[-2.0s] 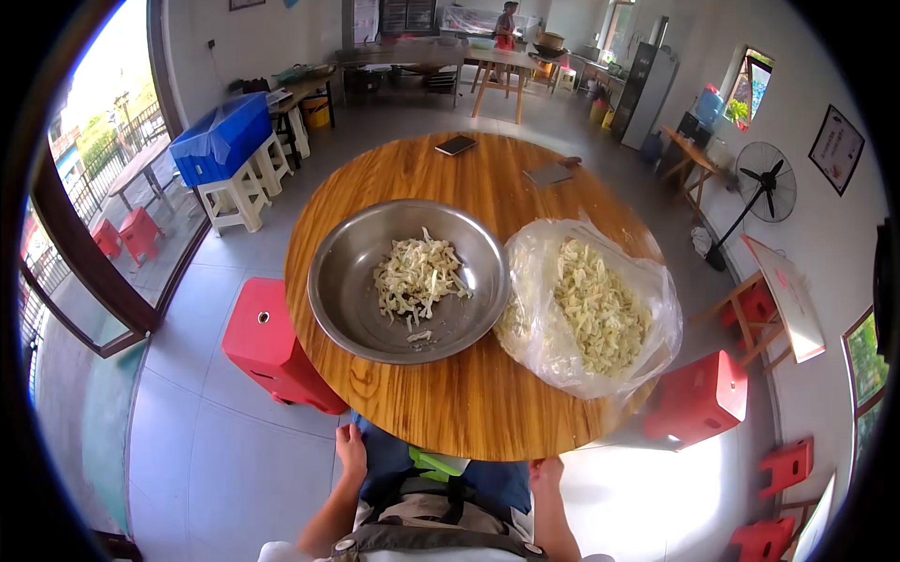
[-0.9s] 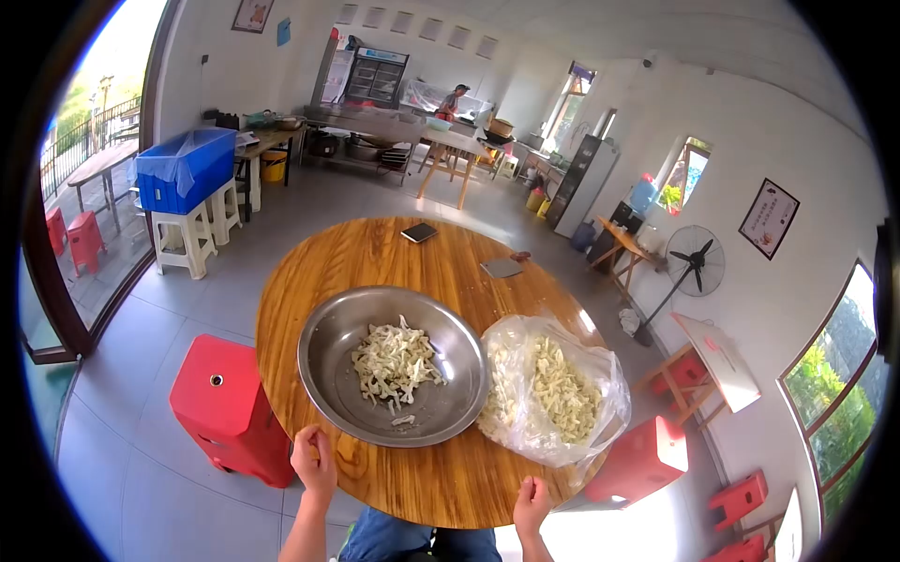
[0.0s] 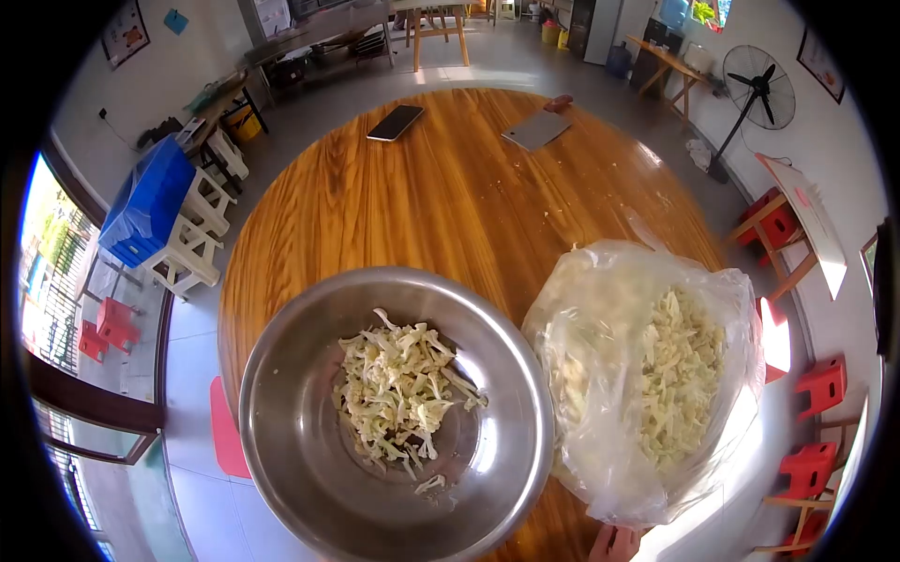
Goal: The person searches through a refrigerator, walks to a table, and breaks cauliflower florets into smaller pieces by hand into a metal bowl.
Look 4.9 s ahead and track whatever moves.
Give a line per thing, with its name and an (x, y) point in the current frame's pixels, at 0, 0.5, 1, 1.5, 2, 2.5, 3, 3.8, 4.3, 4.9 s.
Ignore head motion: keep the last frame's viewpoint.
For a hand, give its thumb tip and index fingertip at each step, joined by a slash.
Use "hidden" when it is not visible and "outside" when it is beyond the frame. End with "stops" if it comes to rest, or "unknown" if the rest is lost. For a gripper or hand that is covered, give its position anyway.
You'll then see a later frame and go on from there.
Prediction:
left hand: (327, 516)/(331, 505) (337, 517)/(327, 504) (345, 521)/(326, 506) unknown
right hand: (608, 522)/(612, 517) (610, 529)/(615, 522) (607, 535)/(612, 529) (600, 503)/(611, 493) (606, 524)/(611, 516) (601, 526)/(611, 507) (603, 531)/(611, 516) (609, 540)/(616, 531) stops

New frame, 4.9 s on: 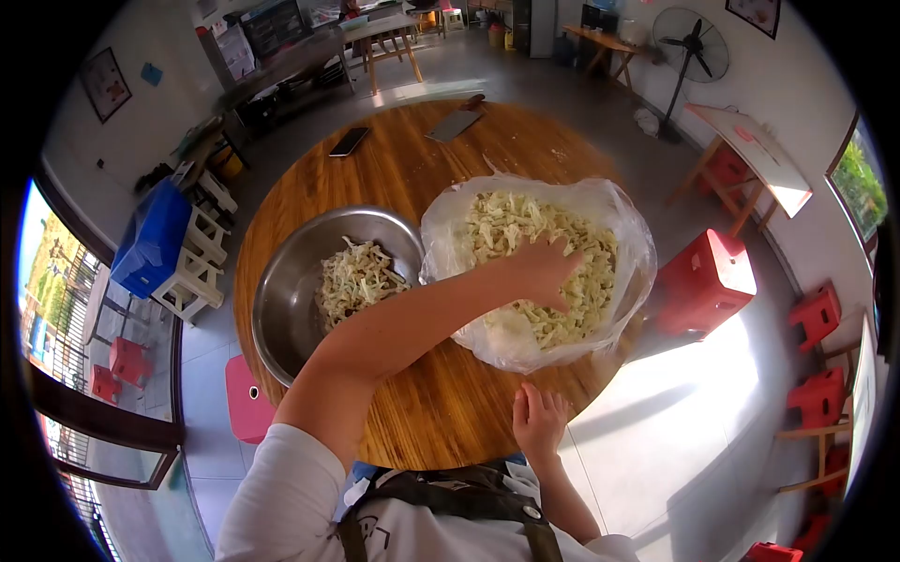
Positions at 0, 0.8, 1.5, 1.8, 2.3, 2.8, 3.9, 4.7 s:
handful of cauliflower florets: hidden (567, 272) (526, 222) (545, 237) (551, 228) (528, 242) (296, 274) (296, 271)
left hand: (562, 307)/(577, 257) (556, 310)/(573, 283) (502, 189)/(530, 195) (558, 245)/(554, 233) (562, 233)/(561, 216) (528, 219)/(532, 215) (284, 255)/(292, 257) (291, 254)/(301, 253)
right hand: (523, 395)/(527, 388) (524, 394)/(528, 387) (523, 393)/(525, 388) (521, 394)/(524, 388) (521, 393)/(522, 389) (519, 394)/(521, 388) (370, 412)/(363, 395) (301, 245)/(304, 242)

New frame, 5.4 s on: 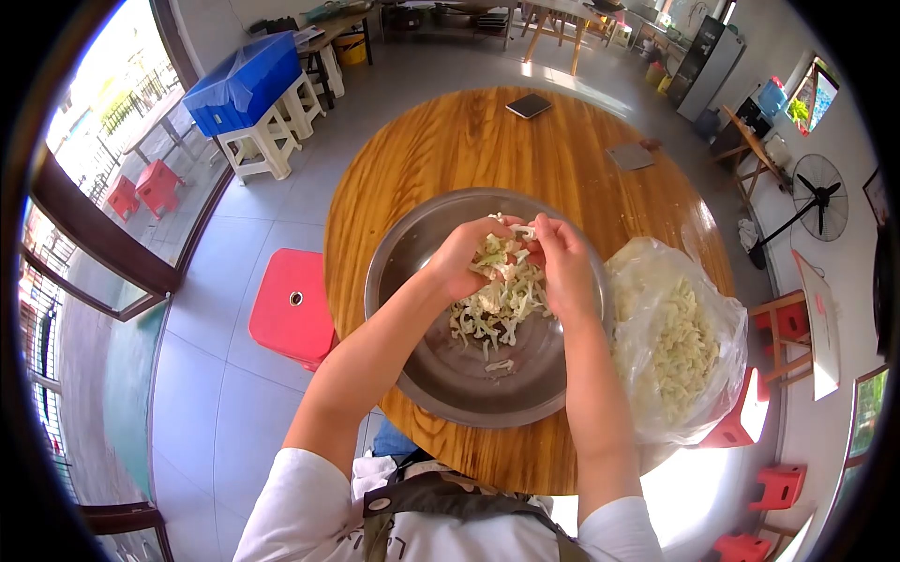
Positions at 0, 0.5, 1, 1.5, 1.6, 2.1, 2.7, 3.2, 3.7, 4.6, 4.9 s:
handful of cauliflower florets: (499, 251) (500, 258) (489, 241) (489, 242) (490, 245) (492, 243) (488, 242) (498, 235) (494, 232) (492, 250) (488, 248)
left hand: (510, 227)/(524, 224) (516, 240)/(528, 231) (491, 207)/(510, 214) (492, 201)/(509, 213) (498, 204)/(513, 220) (497, 213)/(504, 219) (493, 208)/(500, 209) (509, 225)/(507, 214) (506, 222)/(505, 207) (500, 228)/(507, 232) (488, 223)/(490, 220)
right hand: (543, 217)/(534, 230) (559, 215)/(552, 225) (555, 217)/(540, 235) (506, 242)/(508, 223) (502, 244)/(504, 227) (541, 227)/(535, 225) (546, 232)/(542, 214) (542, 232)/(541, 225) (523, 232)/(524, 223) (499, 244)/(503, 232) (539, 224)/(534, 226)

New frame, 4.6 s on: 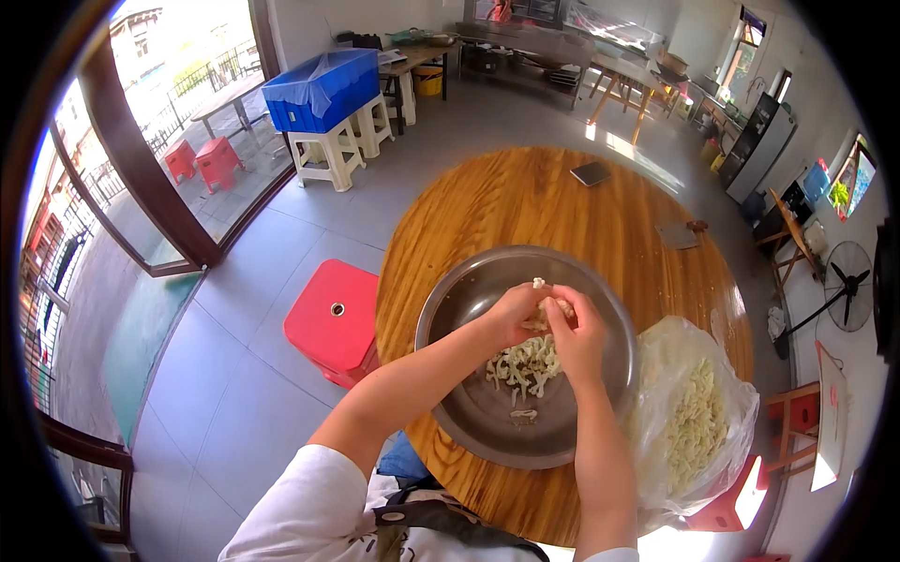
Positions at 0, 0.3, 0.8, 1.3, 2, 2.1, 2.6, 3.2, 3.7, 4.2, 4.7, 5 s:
handful of cauliflower florets: (544, 306) (540, 304) (541, 278) (556, 288) (541, 299) (545, 304) (556, 300) (542, 305) (549, 302) (542, 295) (550, 303) (540, 305)
left hand: (554, 288)/(559, 292) (544, 281)/(546, 279) (552, 276)/(555, 277) (559, 293)/(562, 292) (550, 278)/(559, 284) (555, 284)/(563, 291) (569, 310)/(566, 312) (545, 272)/(559, 287) (557, 284)/(556, 292) (553, 274)/(552, 283) (558, 280)/(560, 296) (548, 270)/(559, 293)
right hand: (553, 303)/(558, 292) (590, 291)/(585, 292) (574, 297)/(571, 301) (565, 298)/(569, 278) (572, 290)/(569, 292) (576, 291)/(572, 291) (569, 293)/(571, 288) (552, 303)/(558, 289) (590, 287)/(580, 292) (557, 297)/(566, 283) (576, 292)/(575, 292) (590, 290)/(584, 291)

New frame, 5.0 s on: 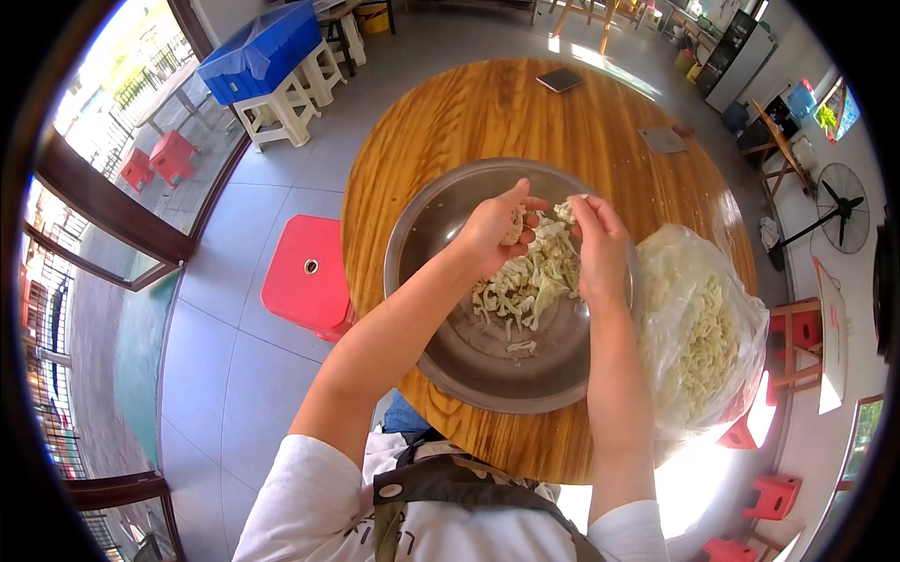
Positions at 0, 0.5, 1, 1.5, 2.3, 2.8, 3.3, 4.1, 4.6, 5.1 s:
handful of cauliflower florets: (520, 223) (523, 239) (536, 213) (554, 206) (563, 200) hidden hidden hidden hidden hidden
left hand: (523, 183)/(541, 208) (542, 189)/(558, 230) (533, 198)/(551, 198) (539, 194)/(550, 199) (516, 196)/(518, 177) (520, 180)/(503, 168) (560, 487)/(586, 480) (496, 465)/(514, 448) (618, 503)/(592, 502) (727, 446)/(717, 441)
right hand: (578, 200)/(570, 202) (536, 227)/(537, 217) (548, 214)/(550, 202) (576, 198)/(570, 199) (572, 207)/(576, 202) (586, 211)/(600, 191) (624, 472)/(641, 475) (621, 482)/(640, 474) outside (751, 489)/(745, 492)

